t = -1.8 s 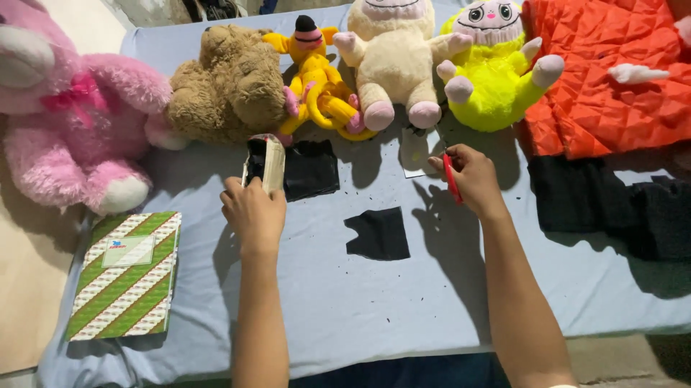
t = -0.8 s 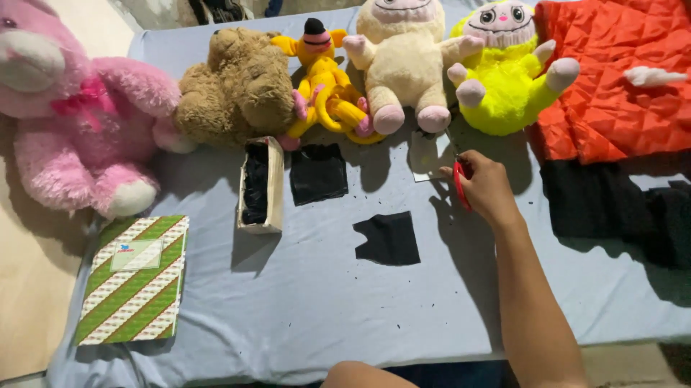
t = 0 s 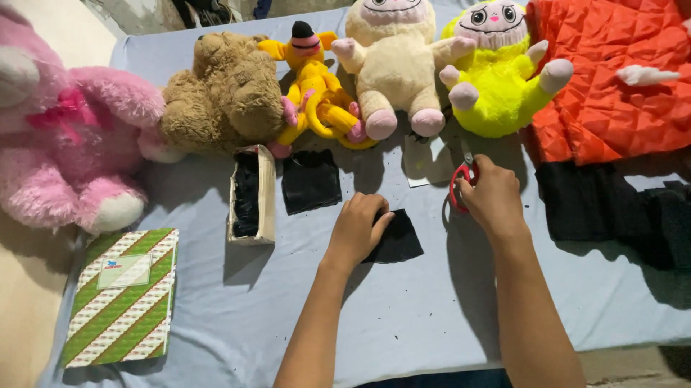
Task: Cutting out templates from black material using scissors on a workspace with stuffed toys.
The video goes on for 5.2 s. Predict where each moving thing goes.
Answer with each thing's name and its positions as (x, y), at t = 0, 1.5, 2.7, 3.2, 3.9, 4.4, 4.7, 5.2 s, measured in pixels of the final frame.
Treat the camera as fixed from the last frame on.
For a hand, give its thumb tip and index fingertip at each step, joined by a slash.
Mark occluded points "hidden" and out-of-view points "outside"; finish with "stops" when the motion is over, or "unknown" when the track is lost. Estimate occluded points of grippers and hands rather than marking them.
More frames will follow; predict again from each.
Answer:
red-handled scissors: (465, 178) (404, 198) (409, 224) stops
small black fabric cutout: (395, 237) (377, 217) (386, 203) (388, 189) (330, 168) (316, 174) (323, 171) (318, 167)
left hand: (392, 216)/(386, 214) (380, 199)/(371, 189) (366, 207)/(366, 167) (378, 194)/(371, 167) (315, 171)/(319, 153) (298, 182)/(296, 167) (327, 182)/(313, 162) (331, 183)/(313, 165)
right hand: (461, 182)/(477, 160) (418, 197)/(421, 200) (402, 184)/(393, 178) (400, 176)/(396, 169) stops

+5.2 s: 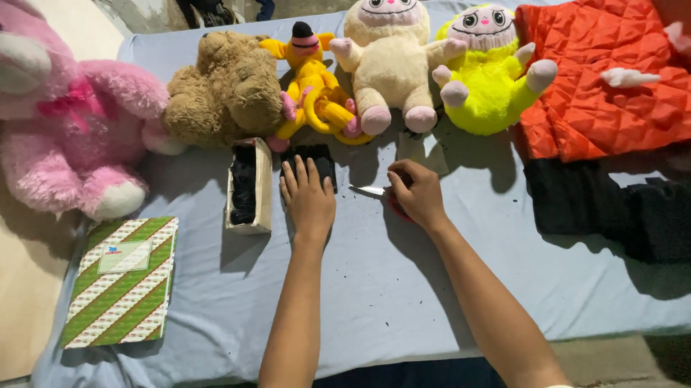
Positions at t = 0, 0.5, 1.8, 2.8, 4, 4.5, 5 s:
long black fabric strip: (569, 196) (569, 196) (569, 196) (417, 215) (385, 209) (379, 215) (340, 232)
left hand: (327, 179)/(310, 162) (377, 190)/(375, 191) (370, 182)/(373, 184) (363, 195)/(362, 197) (353, 225)/(361, 207) (348, 224)/(352, 220) (317, 231)/(329, 214)
right hand: (389, 171)/(388, 168) (509, 143)/(510, 143) (489, 170)/(491, 167) (518, 184)/(525, 196) (414, 197)/(423, 194) (418, 187)/(416, 187) (411, 217)/(411, 202)

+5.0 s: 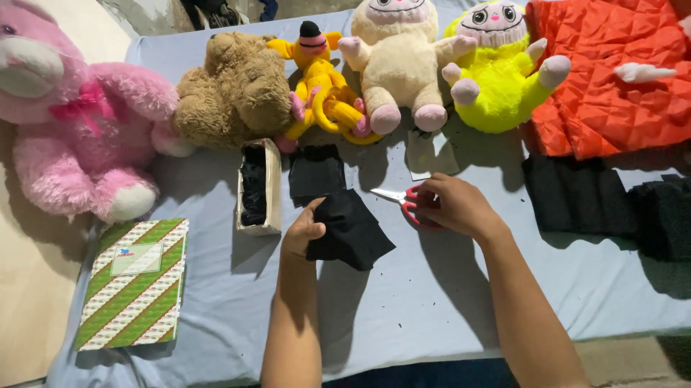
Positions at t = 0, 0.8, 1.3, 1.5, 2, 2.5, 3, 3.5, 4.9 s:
red-handled scissors: (412, 203) (505, 176) stops
long black fabric strip: (350, 230) (395, 250) (372, 211) (393, 203) (400, 219) (401, 218) (379, 213) (389, 212) (390, 211)
left hand: (328, 228)/(339, 211) (368, 253)/(380, 228) (332, 214)/(338, 204) (349, 206)/(350, 214) (334, 224)/(333, 214) (343, 238)/(337, 234) (313, 206)/(308, 198) (349, 197)/(349, 189) (346, 210)/(338, 214)
right hand: (421, 214)/(421, 198) (401, 215)/(384, 216) (429, 184)/(419, 181) (451, 163)/(443, 160) (461, 166)/(460, 164) (446, 173)/(455, 163) (433, 180)/(434, 172) (424, 187)/(426, 178) (424, 187)/(426, 178)

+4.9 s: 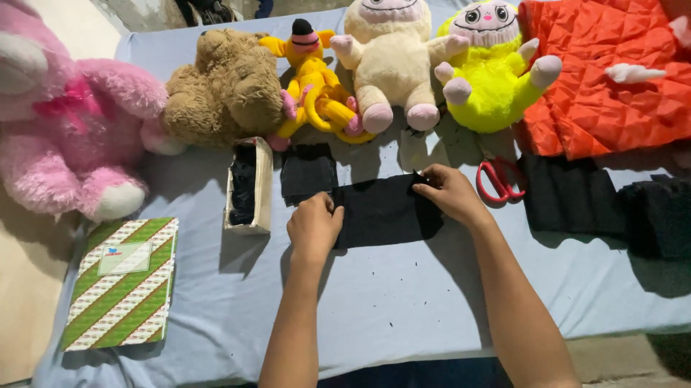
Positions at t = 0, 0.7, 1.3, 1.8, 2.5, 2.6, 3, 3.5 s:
long black fabric strip: (383, 211) (392, 208) (391, 207) (386, 208) (366, 202) stops
white paper template: (423, 150) (423, 150) (418, 149) (461, 157) (408, 216) (406, 214) (402, 205) (400, 202)
left hand: (339, 210)/(331, 213) (352, 213)/(343, 214) (360, 196)/(353, 204) (360, 185)/(353, 195) (412, 227)/(408, 204) (412, 227)/(409, 208) (436, 230)/(422, 209) (435, 217)/(420, 208)
right hand: (418, 187)/(420, 178) (419, 185)/(425, 175) (423, 162)/(454, 152) (471, 148)/(486, 150) (423, 190)/(425, 196) (423, 170)/(423, 176) (432, 159)/(430, 163) (431, 160)/(428, 163)

